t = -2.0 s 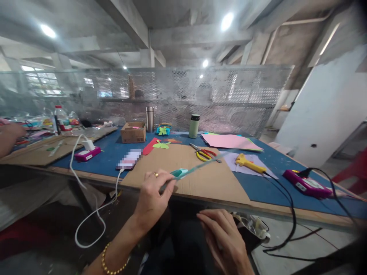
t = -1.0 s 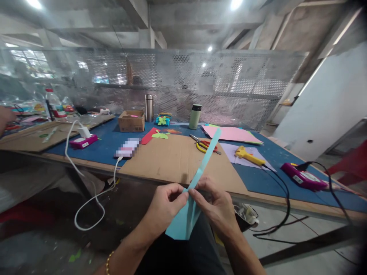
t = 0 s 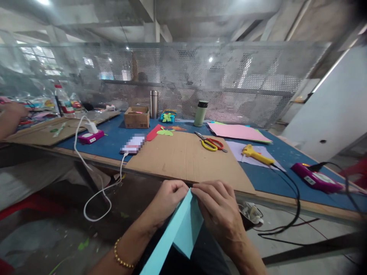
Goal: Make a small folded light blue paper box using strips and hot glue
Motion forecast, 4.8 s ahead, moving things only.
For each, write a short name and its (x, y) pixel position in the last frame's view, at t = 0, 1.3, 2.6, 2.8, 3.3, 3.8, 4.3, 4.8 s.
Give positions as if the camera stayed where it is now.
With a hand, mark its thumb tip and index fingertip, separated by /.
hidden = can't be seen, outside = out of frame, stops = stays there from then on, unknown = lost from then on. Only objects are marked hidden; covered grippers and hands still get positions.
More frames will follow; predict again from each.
light blue folded paper box with strip: (186, 224) (187, 226) (191, 199) (191, 199) (190, 198) (188, 189) (188, 179) (190, 180)
left hand: (190, 190)/(189, 200) (191, 189)/(190, 201) (191, 181)/(193, 191) (192, 182)/(194, 191) (194, 183)/(194, 193) (183, 170)/(182, 179) (183, 160)/(182, 169) (183, 160)/(182, 169)
right hand: (199, 195)/(188, 191) (202, 198)/(187, 192) (195, 194)/(200, 204) (195, 195)/(201, 205) (193, 195)/(199, 205) (188, 203)/(193, 213) (192, 209)/(179, 210) (190, 205)/(188, 219)

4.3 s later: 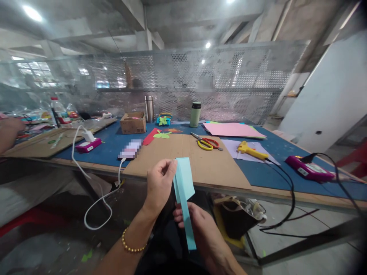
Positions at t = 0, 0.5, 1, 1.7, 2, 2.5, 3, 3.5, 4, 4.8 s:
light blue folded paper box with strip: (183, 180) (186, 180) (184, 180) (187, 181) (186, 183) (193, 171) (183, 155) (184, 163) stops
left hand: (177, 161)/(177, 170) (177, 162)/(177, 170) (174, 162)/(175, 169) (173, 163)/(174, 171) (175, 164)/(175, 174) (177, 164)/(180, 153) (180, 143)/(185, 145) (187, 152)/(186, 155) (188, 152)/(186, 155) (185, 152)/(189, 152)
right hand: (189, 208)/(178, 211) (186, 205)/(186, 218) (185, 204)/(184, 216) (184, 204)/(184, 216) (184, 204)/(182, 209) (193, 188)/(193, 195) (211, 157)/(196, 171) (191, 141)/(195, 148) (188, 152)/(190, 152) (191, 150)/(190, 151)

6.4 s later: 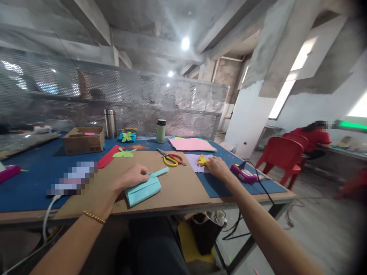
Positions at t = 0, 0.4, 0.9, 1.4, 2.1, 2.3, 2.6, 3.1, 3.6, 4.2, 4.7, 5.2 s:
yellow hot glue gun: (205, 162) (205, 161) (191, 156) (165, 169) (165, 168) (165, 168) (166, 167) (165, 168) stops
left hand: (148, 179)/(146, 181) (148, 178)/(147, 180) (147, 178)/(149, 177) stops
right hand: (210, 164)/(210, 165) (206, 164)/(209, 165) (193, 158)/(191, 168) (169, 171)/(169, 179) (169, 171)/(170, 179) (169, 170)/(169, 177) (169, 170)/(170, 179) (169, 170)/(167, 177) (168, 170)/(170, 178) (168, 170)/(170, 178) (168, 170)/(171, 178) (167, 170)/(167, 177)

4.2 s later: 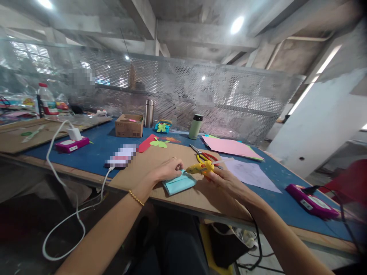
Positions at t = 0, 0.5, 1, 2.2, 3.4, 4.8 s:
yellow hot glue gun: (204, 168) (204, 168) (203, 169) (252, 175) (255, 180) (255, 180)
right hand: (207, 172)/(206, 181) (207, 172)/(207, 181) (206, 172)/(202, 179) (252, 176)/(255, 179) (195, 166)/(196, 164) (186, 170)/(187, 172)

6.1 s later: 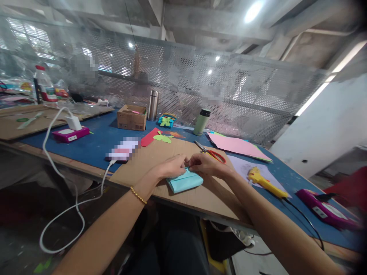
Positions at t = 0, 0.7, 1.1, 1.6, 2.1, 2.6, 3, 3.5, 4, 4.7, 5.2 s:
left hand: (183, 171)/(188, 166) (183, 171)/(188, 165) (186, 170)/(188, 168) (186, 170)/(189, 161) (188, 170)/(190, 160) (188, 169)/(191, 158) (188, 169)/(191, 157) (188, 169)/(191, 157) (188, 169)/(191, 156) (188, 167)/(191, 156) (194, 172)/(191, 156)
right hand: (191, 170)/(191, 169) (192, 170)/(189, 168) (190, 169)/(188, 169) (203, 160)/(201, 163) (204, 176)/(190, 178) (201, 175)/(189, 178) (201, 175)/(187, 174) (201, 175)/(187, 175) (196, 171)/(187, 169) (194, 170)/(194, 170) (194, 170)/(195, 169)

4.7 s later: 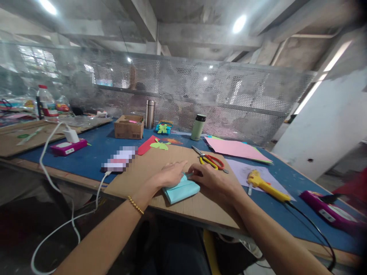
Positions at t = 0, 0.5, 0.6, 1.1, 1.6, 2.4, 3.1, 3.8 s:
light blue folded paper box with strip: (182, 189) (181, 191) (181, 191) (181, 189) (181, 190) (178, 190) (187, 170) (188, 171)
left hand: (184, 174)/(187, 162) (190, 178)/(187, 162) (188, 179)/(187, 162) (186, 178)/(188, 163) (184, 176)/(188, 163) (183, 170)/(187, 158) (184, 162)/(177, 148) (186, 167)/(176, 151)
right hand: (191, 177)/(190, 176) (191, 176)/(191, 175) (191, 177)/(191, 175) (196, 172)/(189, 173) (195, 180)/(186, 182) (187, 173)/(184, 173) (202, 158)/(204, 165) (200, 162)/(202, 167)

